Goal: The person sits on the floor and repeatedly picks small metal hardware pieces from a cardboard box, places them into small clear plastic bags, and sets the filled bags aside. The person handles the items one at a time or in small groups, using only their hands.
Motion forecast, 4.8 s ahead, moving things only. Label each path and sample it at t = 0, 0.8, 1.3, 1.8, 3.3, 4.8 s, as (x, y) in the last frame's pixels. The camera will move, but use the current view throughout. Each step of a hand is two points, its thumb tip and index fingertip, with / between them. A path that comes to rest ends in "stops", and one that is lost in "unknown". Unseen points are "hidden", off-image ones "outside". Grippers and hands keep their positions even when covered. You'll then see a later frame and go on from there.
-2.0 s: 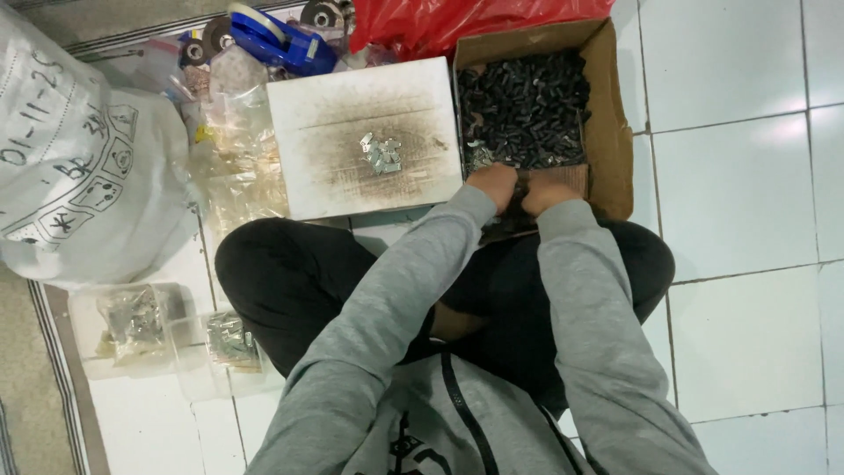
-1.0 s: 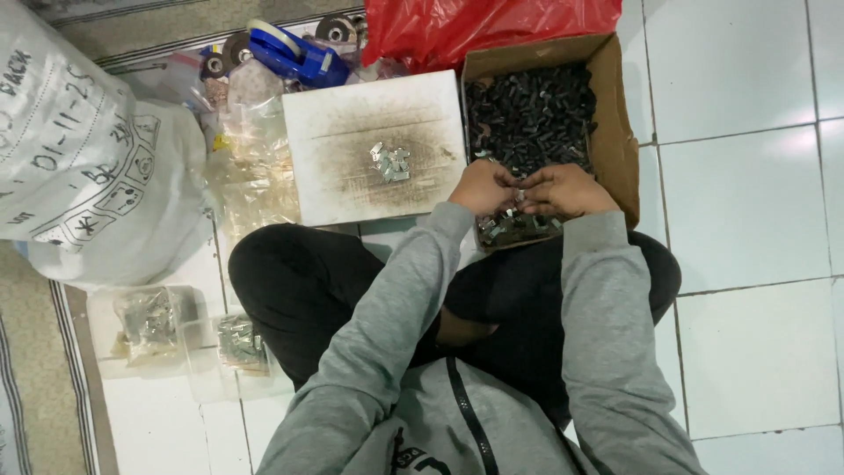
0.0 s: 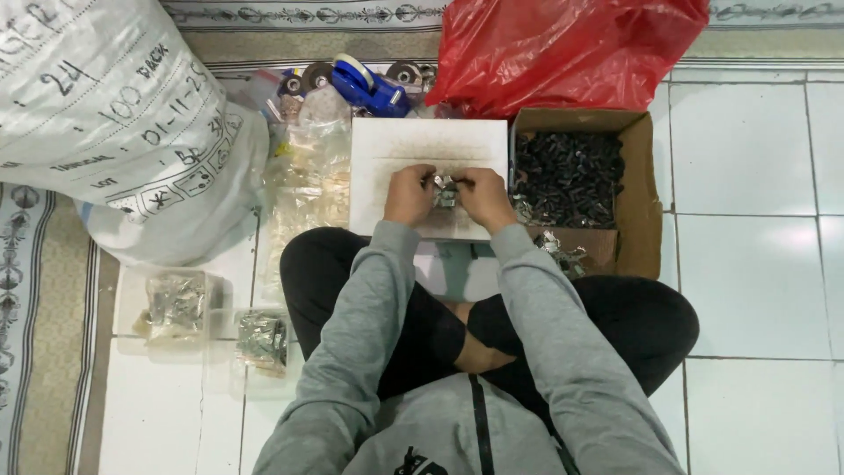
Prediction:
left hand: (429, 181)/(433, 168) (411, 206)/(411, 200) (428, 197)/(426, 192) (407, 204)/(411, 197) (538, 229)/(534, 238) (559, 209)/(561, 203)
right hand: (458, 184)/(453, 177) (589, 193)/(585, 186) (570, 221)/(575, 216) (570, 221)/(576, 215) (570, 222)/(564, 232) (568, 240)/(565, 232)

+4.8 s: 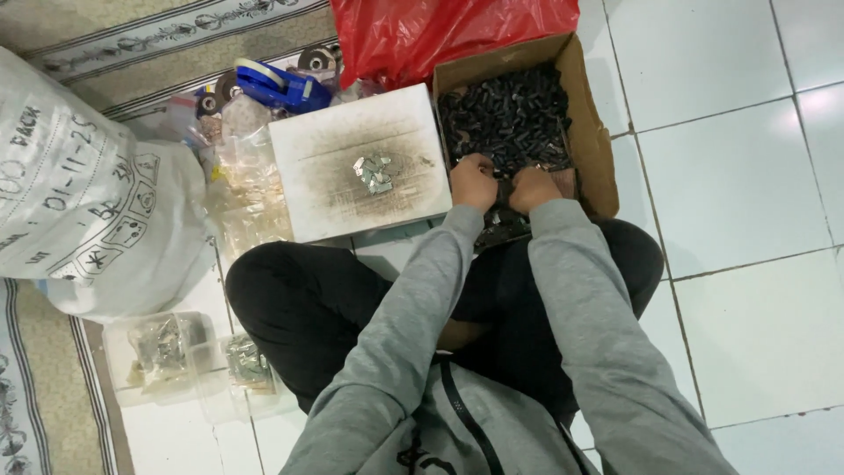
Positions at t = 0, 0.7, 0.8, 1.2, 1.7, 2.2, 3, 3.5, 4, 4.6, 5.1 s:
small bunch of silver metal pieces: hidden (486, 179) (491, 180) (493, 182) (439, 187) (448, 186) (474, 172) (491, 164) (492, 165) (496, 167) (466, 172)
left hand: (488, 170)/(492, 162) (475, 175)/(483, 172) (484, 172)/(485, 173) (491, 179)/(497, 183) (430, 170)/(448, 172) (444, 184)/(449, 171) (456, 175)/(461, 166) (482, 172)/(483, 160) (491, 163)/(490, 154) (492, 166)/(494, 163) (453, 173)/(461, 162)
right hand: (516, 197)/(514, 188) (508, 195)/(510, 190) (502, 192)/(506, 185) (520, 191)/(526, 180) (507, 195)/(512, 188) (486, 174)/(484, 177) (484, 163)/(486, 171) (494, 160)/(492, 159) (498, 172)/(496, 163) (504, 169)/(502, 165) (484, 171)/(482, 171)

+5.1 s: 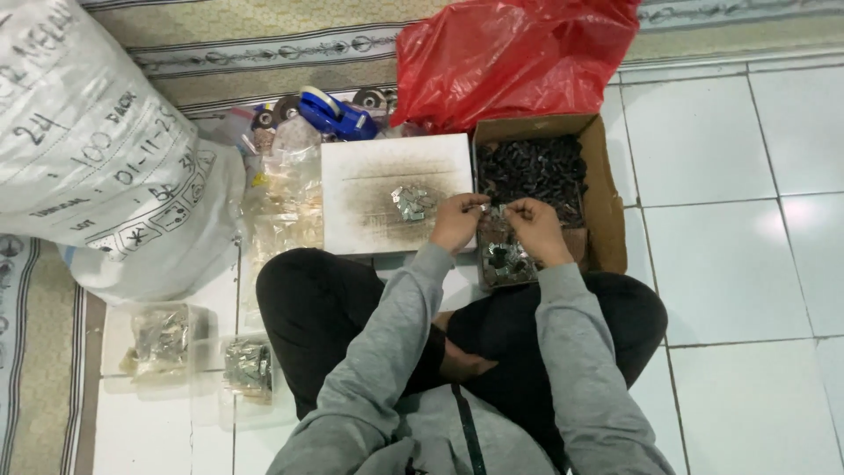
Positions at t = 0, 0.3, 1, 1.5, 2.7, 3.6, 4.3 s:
small clear plastic bag: hidden hidden hidden hidden hidden (198, 135) (220, 114)
small bunch of silver metal pieces: (493, 208) (428, 198) hidden hidden hidden hidden hidden
left hand: (483, 207)/(490, 200) (414, 198)/(419, 187) (384, 217)/(381, 194) (395, 210)/(396, 198) (268, 166)/(273, 166) (208, 152)/(210, 151) (222, 126)/(220, 118)
right hand: (509, 210)/(506, 211) (443, 209)/(442, 206) (409, 224)/(423, 188) (406, 217)/(411, 191) (413, 211)/(417, 188) stops

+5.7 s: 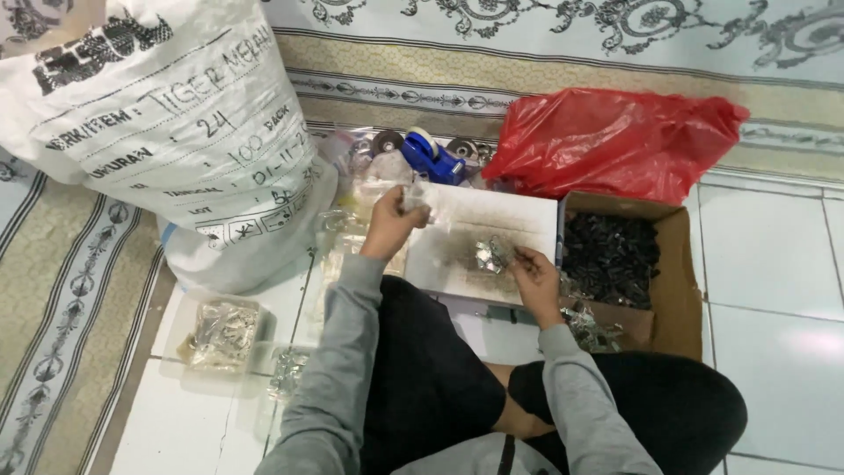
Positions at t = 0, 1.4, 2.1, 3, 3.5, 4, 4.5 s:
small clear plastic bag: (411, 201) (516, 306) (516, 318) (514, 319) (515, 328) (513, 322) (508, 291)
left hand: (427, 210)/(420, 196) (517, 298)/(512, 289) (522, 307)/(517, 309) (511, 316)/(508, 312) (529, 341)/(531, 307) (525, 336)/(524, 302) (519, 298)/(522, 270)
right hand: (513, 260)/(519, 246) (518, 308)/(519, 297) (523, 312)/(518, 310) (526, 322)/(522, 316) (530, 320)/(528, 315) (527, 314)/(527, 310) (525, 279)/(526, 277)

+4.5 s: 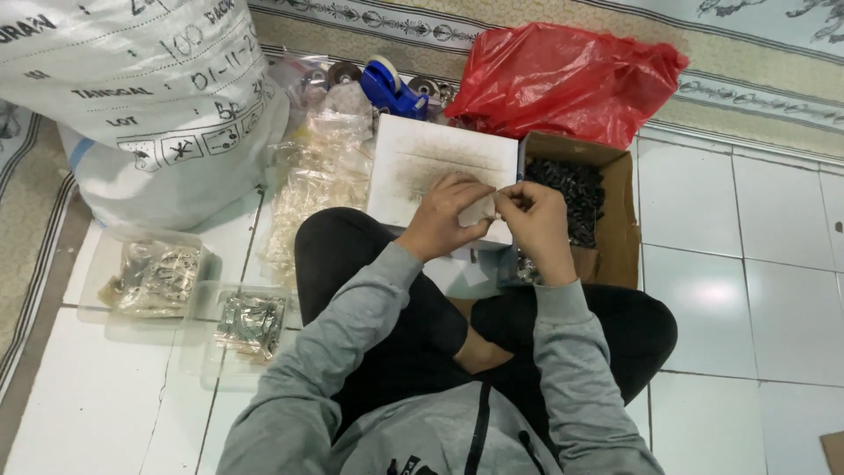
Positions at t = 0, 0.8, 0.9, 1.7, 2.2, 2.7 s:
small clear plastic bag: (479, 211) (436, 171) (437, 170) (457, 177) stops
pile of silver metal pieces: (458, 192) (459, 191) (460, 193) (481, 174) (463, 174) (450, 182)
left hand: (489, 219)/(493, 190) (447, 179)/(437, 154) (448, 179)/(438, 156) (456, 187)/(455, 157) (465, 191)/(458, 161) (467, 186)/(455, 155)
right hand: (497, 197)/(497, 197) (456, 196)/(460, 183) (459, 194)/(460, 181) (483, 170)/(484, 161) (471, 168)/(471, 158) (480, 157)/(477, 147)

